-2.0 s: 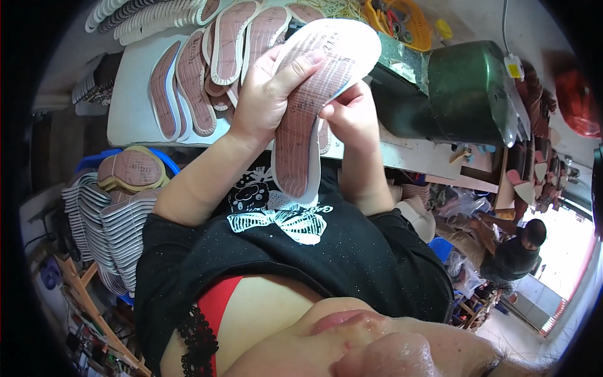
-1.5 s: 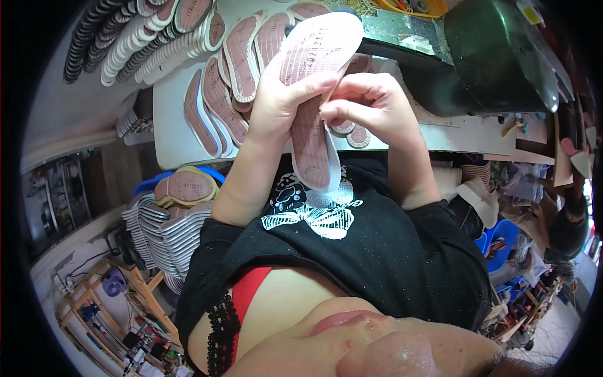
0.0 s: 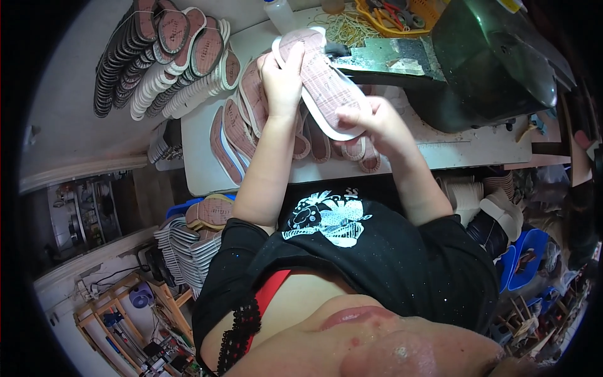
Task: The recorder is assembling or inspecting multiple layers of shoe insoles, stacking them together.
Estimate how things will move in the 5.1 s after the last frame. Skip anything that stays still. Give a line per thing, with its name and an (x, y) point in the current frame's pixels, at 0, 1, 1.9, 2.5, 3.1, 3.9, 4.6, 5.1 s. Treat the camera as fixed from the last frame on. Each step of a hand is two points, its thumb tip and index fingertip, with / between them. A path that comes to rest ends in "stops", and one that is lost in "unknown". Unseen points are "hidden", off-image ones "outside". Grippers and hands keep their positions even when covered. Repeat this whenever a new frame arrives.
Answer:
pink insole with white edging: (322, 85) (292, 69) (283, 70) (283, 115) (327, 103) (314, 76) (296, 60) (277, 82)
left hand: (299, 50)/(291, 48) (306, 61)/(292, 62) (308, 60)/(295, 63) (311, 70)/(304, 85) (316, 53)/(297, 77) (316, 56)/(316, 56) (304, 56)/(301, 49) (299, 64)/(292, 68)
right hand: (339, 112)/(332, 117) (321, 66)/(304, 79) (326, 69)/(307, 75) (327, 67)/(314, 75) (332, 121)/(328, 119) (313, 109)/(305, 113) (323, 75)/(306, 75) (330, 65)/(313, 70)

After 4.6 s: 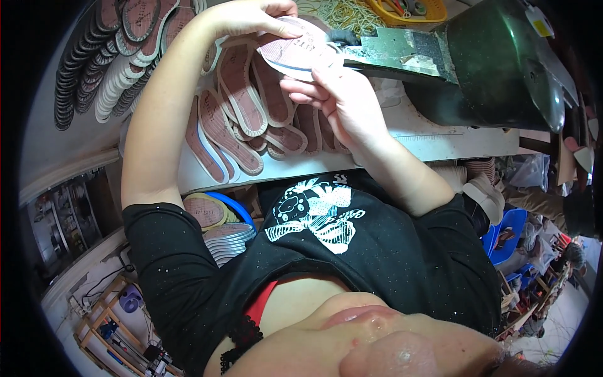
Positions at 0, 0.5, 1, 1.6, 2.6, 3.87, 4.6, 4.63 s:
pink insole with white edging: (287, 45) (264, 71) (301, 106) (323, 88) (231, 111) (266, 103) (241, 117) (239, 118)
left hand: (296, 40)/(291, 31) (290, 50)/(281, 54) (310, 62)/(293, 80) (311, 68)/(288, 85) (247, 89)/(250, 67) (290, 115)/(297, 110) (277, 121)/(291, 112) (274, 123)/(288, 113)
right hand: (323, 65)/(299, 63) (331, 54)/(307, 57) (313, 95)/(310, 91) (350, 111)/(339, 118) (317, 139)/(316, 126) (307, 142)/(319, 134) (297, 138)/(309, 134) (297, 139)/(308, 136)

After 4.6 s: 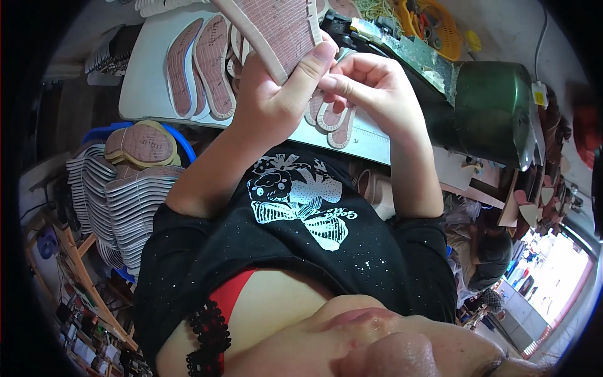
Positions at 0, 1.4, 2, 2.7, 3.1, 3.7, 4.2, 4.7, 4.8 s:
pink insole with white edging: (281, 33) (320, 27) (309, 20) (298, 24) (305, 4) (352, 10) outside (316, 41) (318, 55)
left hand: (325, 50)/(334, 53) (343, 50)/(335, 49) (338, 31)/(339, 35) (343, 38)/(348, 38) (331, 53)/(320, 79) (356, 18)/(338, 9) (350, 11)/(320, 3) (300, 56)/(290, 48) (293, 72)/(289, 60)
right hand: (324, 81)/(327, 86) (337, 83)/(332, 75) (340, 59)/(338, 68) (360, 83)/(357, 86) (347, 75)/(325, 76) (350, 46)/(325, 41) (360, 36)/(334, 37) (337, 69)/(330, 54) (337, 77)/(338, 50)

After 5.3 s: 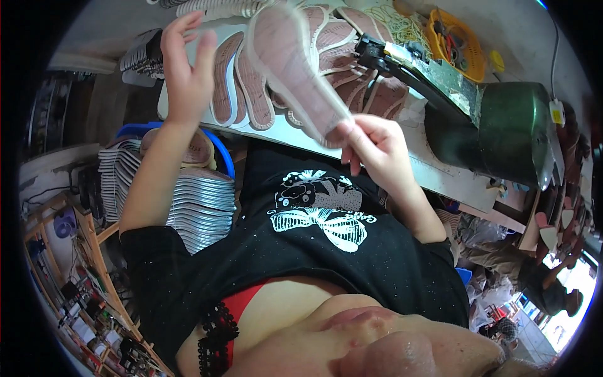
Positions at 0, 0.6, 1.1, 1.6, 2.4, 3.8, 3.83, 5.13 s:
pink insole with white edging: (297, 75) (336, 20) stops
pink insole with white edging: (224, 79) (203, 76) (350, 112) (363, 92) (357, 74) (382, 52) (382, 53) (349, 43)
left hand: (229, 44)/(210, 24) (202, 66)/(199, 65) (359, 62)/(370, 61) (372, 60)/(371, 46) (377, 65)/(356, 33) (394, 30)/(390, 14) (394, 38)/(391, 25) (379, 47)/(355, 40)
right hand: (340, 125)/(336, 141) (321, 138)/(321, 130) (356, 124)/(351, 97) (382, 103)/(379, 99) (367, 94)/(362, 100) (398, 73)/(379, 71) (397, 71)/(377, 70) (409, 62)/(380, 60)

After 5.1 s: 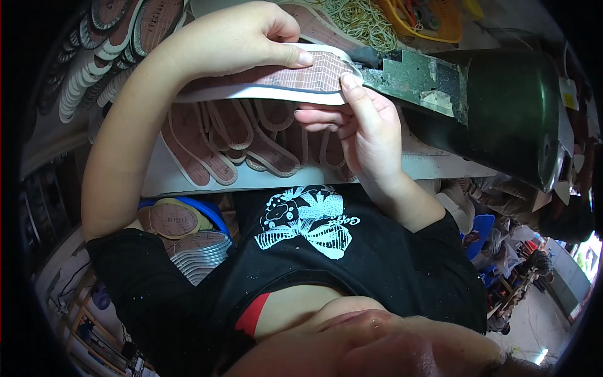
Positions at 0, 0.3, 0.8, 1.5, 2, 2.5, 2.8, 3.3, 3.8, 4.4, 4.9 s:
pink insole with white edging: (269, 80) (262, 116) (279, 141) (330, 119) (311, 69) (304, 54) (298, 50) (265, 75) (289, 120) (321, 103) (287, 100)
left hand: (310, 66)/(276, 68) (323, 77)/(291, 90) (323, 75)/(308, 95) (330, 46)/(281, 76) (329, 56)/(323, 40) (316, 41)/outside (307, 44)/(304, 29) (299, 61)/(294, 54) (314, 64)/(287, 79) (314, 63)/(291, 81) (274, 37)/(275, 12)
right hand: (354, 77)/(315, 86) (343, 82)/(317, 83) (339, 78)/(318, 87) (332, 172)/(321, 161) (327, 96)/(306, 89) (321, 85)/(295, 87) (340, 72)/(304, 79) (346, 66)/(308, 75) (327, 88)/(311, 89) (332, 109)/(316, 113) (312, 159)/(298, 165)

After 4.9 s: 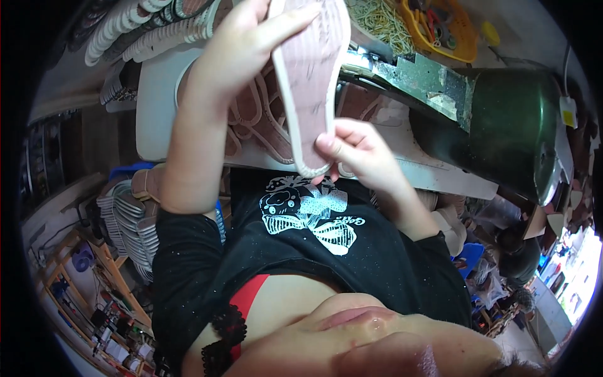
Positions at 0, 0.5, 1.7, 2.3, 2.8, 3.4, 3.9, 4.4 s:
pink insole with white edging: (309, 75) (296, 162) (312, 163) (305, 117) (320, 145) (305, 139) (305, 116) (280, 104)
left hand: (310, 18)/outside (295, 144)/(269, 84) (333, 176)/(327, 139) (310, 148)/(297, 105) (335, 164)/(333, 128) (320, 151)/(328, 111) (322, 122)/(335, 84) (311, 109)/(317, 84)
right hand: (320, 137)/(305, 143) (320, 184)/(314, 168) (356, 186)/(367, 171) (358, 218)/(363, 198) (354, 152)/(359, 144) (375, 175)/(347, 149) (390, 162)/(378, 140) (382, 111)/(359, 103)

